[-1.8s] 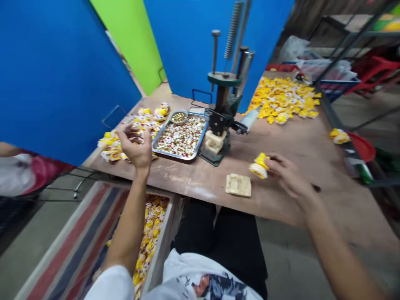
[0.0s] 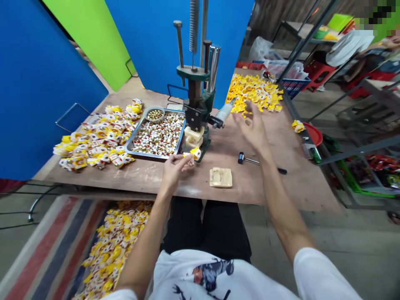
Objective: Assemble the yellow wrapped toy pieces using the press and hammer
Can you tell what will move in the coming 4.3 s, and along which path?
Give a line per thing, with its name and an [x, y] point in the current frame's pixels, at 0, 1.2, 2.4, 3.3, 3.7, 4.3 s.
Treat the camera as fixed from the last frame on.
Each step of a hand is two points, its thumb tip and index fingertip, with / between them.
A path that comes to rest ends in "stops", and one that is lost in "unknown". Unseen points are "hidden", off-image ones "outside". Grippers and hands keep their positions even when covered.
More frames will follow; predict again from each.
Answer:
black-handled hammer: [258, 163] [258, 163] [258, 163] [258, 163] [260, 166] [248, 170]
yellow and white toy piece: [194, 154] [220, 176] stops
small toy insert: hidden hidden [204, 165] [214, 171] hidden hidden
left hand: [194, 153]/[185, 156] [171, 136]/[173, 136] [205, 166]/[201, 168] [215, 169]/[212, 169] stops
right hand: [229, 112]/[233, 102] [236, 172]/[234, 167] [212, 161]/[209, 158] [233, 158]/[229, 157] [252, 164]/[252, 164] [242, 172]/[235, 162]

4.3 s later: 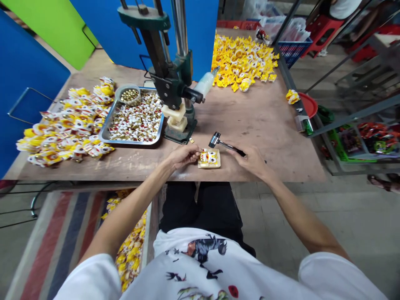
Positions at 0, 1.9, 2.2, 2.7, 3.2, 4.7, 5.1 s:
black-handled hammer: [235, 149] [247, 139] stops
yellow and white toy piece: [209, 156] [100, 126] [48, 106] hidden hidden hidden hidden
yellow and white toy piece: hidden hidden [244, 104] [199, 143] [172, 125] [177, 140] [209, 159]
left hand: [202, 152]/[197, 153] [109, 132]/[91, 127] [68, 106]/[42, 100] [190, 154]/[184, 141] [174, 135]/[166, 130] [171, 139]/[166, 143] [204, 154]/[196, 161]
right hand: [230, 152]/[222, 143] [238, 93]/[239, 89] [245, 101]/[247, 101] [203, 134]/[198, 137] [205, 117]/[203, 116] unknown

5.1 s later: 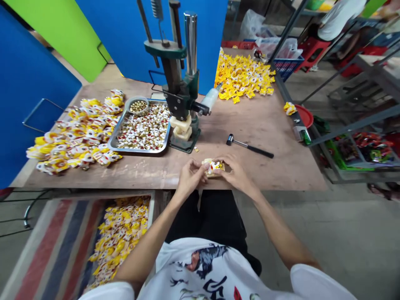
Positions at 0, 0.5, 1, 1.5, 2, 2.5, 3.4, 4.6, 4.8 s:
black-handled hammer: [250, 148] [250, 148] [250, 148] [250, 148] [250, 148] [248, 152] [258, 156] stops
small toy insert: [196, 149] [202, 151] [207, 153] hidden hidden hidden hidden hidden hidden
left hand: [210, 163]/[201, 168] [195, 151]/[199, 151] [207, 151]/[204, 153] [208, 160]/[202, 166] [207, 160]/[204, 161] unknown
right hand: [212, 170]/[213, 162] [226, 158]/[222, 153] [211, 154]/[210, 150] [207, 158]/[208, 160] [208, 156]/[208, 159] [241, 152]/[239, 149] [252, 156]/[248, 150] [219, 173]/[216, 158] [214, 175]/[210, 160]

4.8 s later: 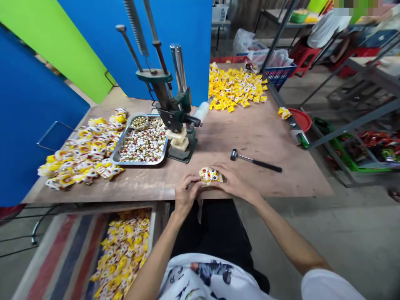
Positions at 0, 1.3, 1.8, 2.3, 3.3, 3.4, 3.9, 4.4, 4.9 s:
press lever with white grip: [201, 112] [201, 112] [201, 112] [201, 112] [201, 112] [201, 112] [190, 139] [200, 111] [200, 111]
yellow and white toy piece: [284, 112] [284, 112] hidden hidden [175, 145] [177, 143] [175, 148] [175, 155] [213, 176]
right hand: [211, 184]/[207, 169] [258, 126]/[262, 121] unknown

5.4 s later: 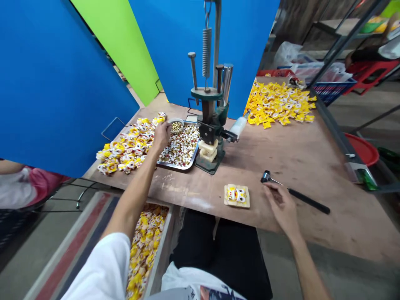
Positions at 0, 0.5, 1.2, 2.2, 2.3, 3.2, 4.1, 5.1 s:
black-handled hammer: [294, 193] [294, 193] [294, 193] [290, 187] [290, 187] [288, 174] [298, 188] [288, 172]
yellow and white toy piece: [236, 195] [236, 195] [236, 195] [236, 191] [236, 192] [236, 193] [213, 183] hidden
bunch of yellow and white toys: hidden hidden hidden hidden hidden hidden [109, 173] [103, 167]
right hand: [265, 188]/[264, 184] [260, 191]/[257, 189] [256, 194]/[253, 191] [278, 188]/[279, 181] [279, 185]/[279, 181] [274, 191]/[265, 176] [268, 175]/[266, 166] [135, 170]/[133, 152]

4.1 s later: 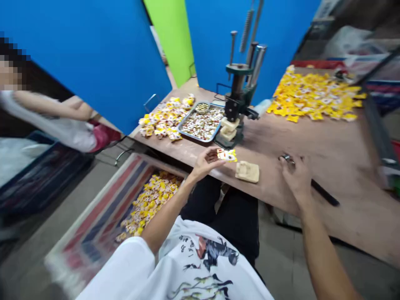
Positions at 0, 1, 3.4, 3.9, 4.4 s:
black-handled hammer: [311, 181] [304, 166] stops
bunch of yellow and white toys: [155, 127] [144, 130] [120, 227] hidden hidden
left hand: [224, 164]/[220, 152] [135, 135]/[128, 134] [143, 224]/[135, 222] [123, 165]/[117, 161] [162, 131]/[156, 114]
right hand: [280, 159]/[280, 152] [165, 138]/[166, 124] unknown

